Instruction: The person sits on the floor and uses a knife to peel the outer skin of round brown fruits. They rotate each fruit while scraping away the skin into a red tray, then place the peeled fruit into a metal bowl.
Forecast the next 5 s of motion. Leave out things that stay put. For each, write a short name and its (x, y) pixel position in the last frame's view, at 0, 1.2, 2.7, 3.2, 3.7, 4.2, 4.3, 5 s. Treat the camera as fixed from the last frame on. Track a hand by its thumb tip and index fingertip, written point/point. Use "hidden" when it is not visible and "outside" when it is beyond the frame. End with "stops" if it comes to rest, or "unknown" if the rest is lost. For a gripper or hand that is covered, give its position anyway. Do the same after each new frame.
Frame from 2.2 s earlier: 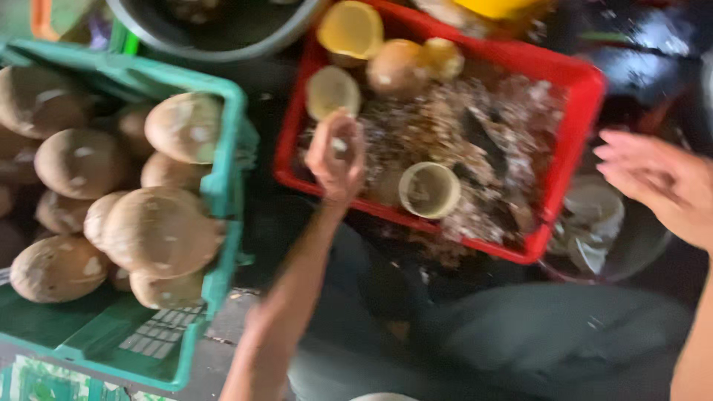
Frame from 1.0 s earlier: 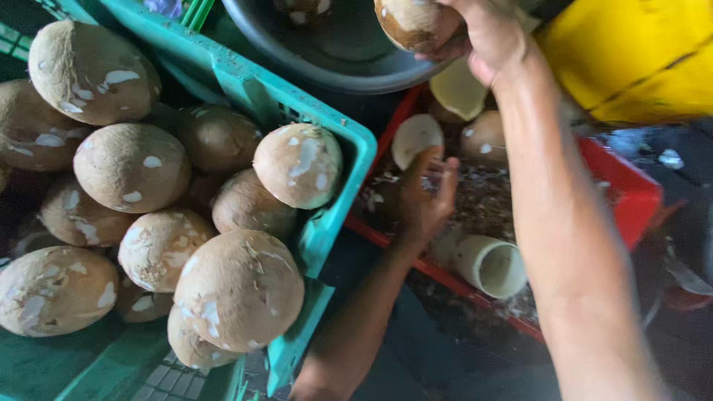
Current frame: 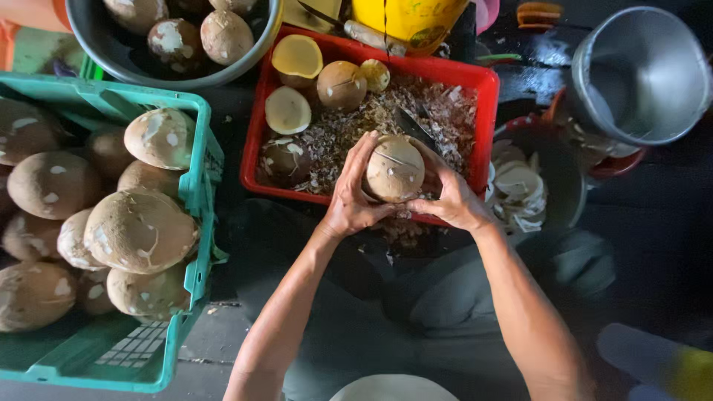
round brown coconut: (394, 169) (359, 167) (359, 162) (357, 160) (360, 161) (361, 167) (361, 162) (366, 163)
small black-handled peeling knife: hidden (415, 165) (415, 165) (415, 165) (402, 144) (418, 192) (418, 192) (415, 153)
large dark knife: (419, 133) (424, 141) (430, 102) stops
left hand: (401, 207)/(375, 134) (360, 199)/(370, 140) (371, 194)/(359, 130) (377, 189)/(347, 125) (374, 170)/(361, 132) (367, 160)/(359, 132) (375, 185)/(352, 129) (384, 195)/(353, 131)
right hand: (407, 207)/(411, 141) (433, 167)/(443, 150) (432, 178)/(434, 161) (425, 185)/(428, 144) (403, 161)/(404, 148) (424, 148)/(431, 133) (413, 179)/(428, 159) (425, 171)/(426, 149)

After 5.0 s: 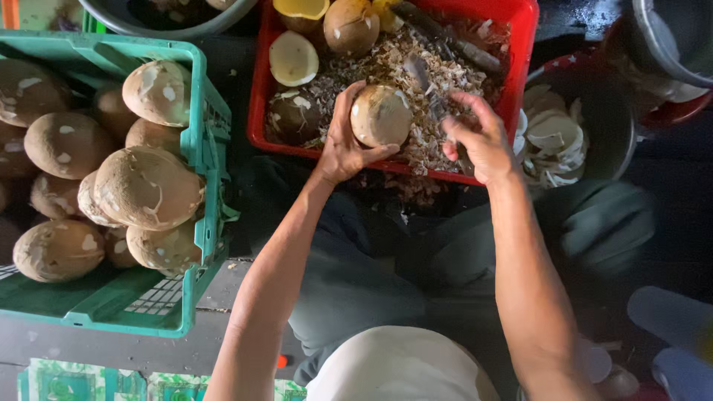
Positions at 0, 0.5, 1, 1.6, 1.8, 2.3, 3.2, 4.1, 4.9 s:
small black-handled peeling knife: (436, 104) (411, 97) (369, 97) (378, 84) (381, 85) (389, 86) (395, 90) hidden (406, 102)
left hand: (400, 150)/(366, 80) (410, 148)/(375, 76) (403, 134)/(383, 79) (402, 133)/(376, 82) (400, 130)/(379, 86) (400, 129)/(369, 79) (392, 148)/(374, 80) (397, 142)/(378, 85) (388, 157)/(363, 77)
right hand: (446, 123)/(448, 98) (408, 125)/(416, 100) (388, 101)/(391, 98) (384, 109)/(384, 102) (387, 106)/(386, 98) (388, 104)/(384, 97) (391, 89)/(383, 88) (386, 98)/(385, 101) (417, 98)/(411, 90)

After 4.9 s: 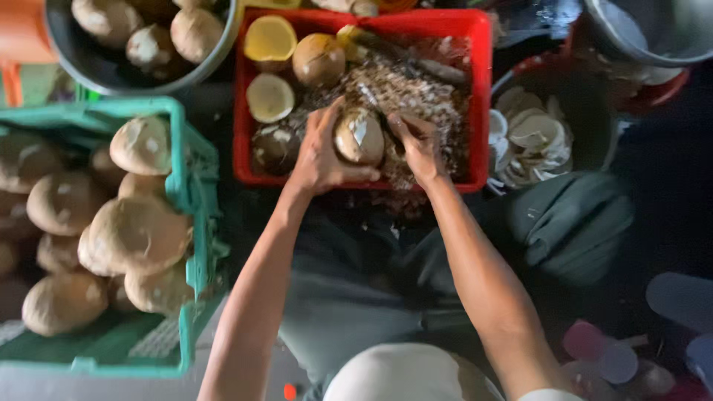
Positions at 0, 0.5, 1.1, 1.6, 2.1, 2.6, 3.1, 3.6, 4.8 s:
small black-handled peeling knife: (385, 120) (363, 104) (373, 107) (381, 110) (392, 114) (374, 110) (403, 124) hidden (364, 97)
left hand: (375, 175)/(340, 103) (385, 154)/(341, 102) (375, 149)/(333, 102) (378, 147)/(334, 103) (377, 163)/(333, 98) (374, 149)/(338, 104) (374, 149)/(342, 101) (372, 158)/(346, 103) (387, 156)/(352, 102)
right hand: (396, 116)/(390, 109) (363, 116)/(361, 111) (371, 127)/(370, 127) (379, 135)/(379, 144) (405, 132)/(394, 133) (377, 128)/(374, 122) (386, 124)/(383, 124) (384, 124)/(381, 120) (355, 114)/(356, 114)

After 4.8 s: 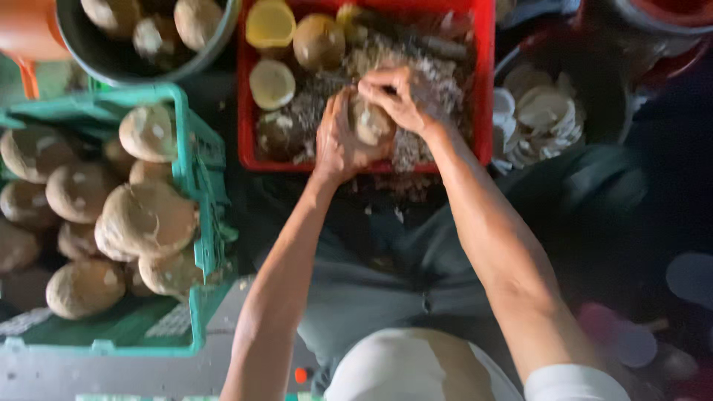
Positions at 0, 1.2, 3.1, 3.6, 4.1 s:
round brown coconut: (369, 117) (368, 114) (363, 133) stops
small black-handled peeling knife: (365, 81) (380, 87) (421, 97) (412, 102) (408, 94)
right hand: (357, 99)/(358, 100) (380, 106)/(375, 104) (429, 101)/(413, 104) (415, 105)/(407, 104) (411, 100)/(404, 98)

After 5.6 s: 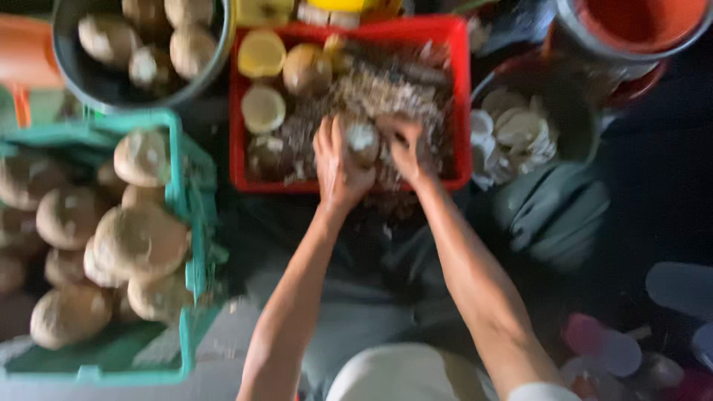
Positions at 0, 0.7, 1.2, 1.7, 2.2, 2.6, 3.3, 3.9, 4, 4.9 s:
small black-handled peeling knife: hidden (379, 121) (385, 125) (372, 117) (359, 110) (373, 114) (392, 120) (373, 111) hidden hidden
left hand: (374, 164)/(338, 116) (373, 173)/(345, 119) (376, 166)/(324, 119) (378, 157)/(332, 115) (374, 158)/(331, 118) (378, 153)/(335, 113) (380, 168)/(329, 109) (371, 164)/(335, 112) (375, 161)/(333, 110) (371, 149)/(335, 108)
right hand: (372, 127)/(371, 121) (387, 131)/(386, 130) (386, 131)/(385, 125) (356, 127)/(355, 127) (361, 123)/(364, 132) (365, 127)/(361, 123) (403, 124)/(399, 118) (366, 125)/(366, 121) (367, 126)/(366, 117) (367, 127)/(369, 129)

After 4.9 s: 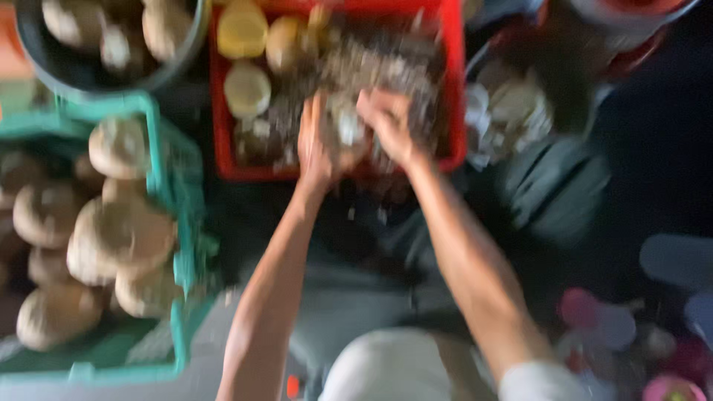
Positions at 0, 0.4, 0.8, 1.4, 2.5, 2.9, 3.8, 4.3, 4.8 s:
small black-handled peeling knife: hidden hidden (380, 110) (346, 111) (346, 87) (351, 110) (379, 101) (382, 109) (358, 91)
left hand: (363, 131)/(324, 89) (364, 138)/(322, 91) (365, 151)/(318, 90) (368, 131)/(326, 91) (366, 128)/(319, 88) (367, 130)/(321, 88) (360, 130)/(319, 98) (359, 144)/(313, 94) (362, 143)/(318, 96)
right hand: (358, 108)/(361, 110) (367, 104)/(363, 109) (375, 111)/(371, 108) (355, 109)/(351, 106) (350, 108)/(350, 97) (361, 107)/(359, 100) (393, 108)/(373, 86) (366, 107)/(360, 104) (348, 99)/(349, 98)

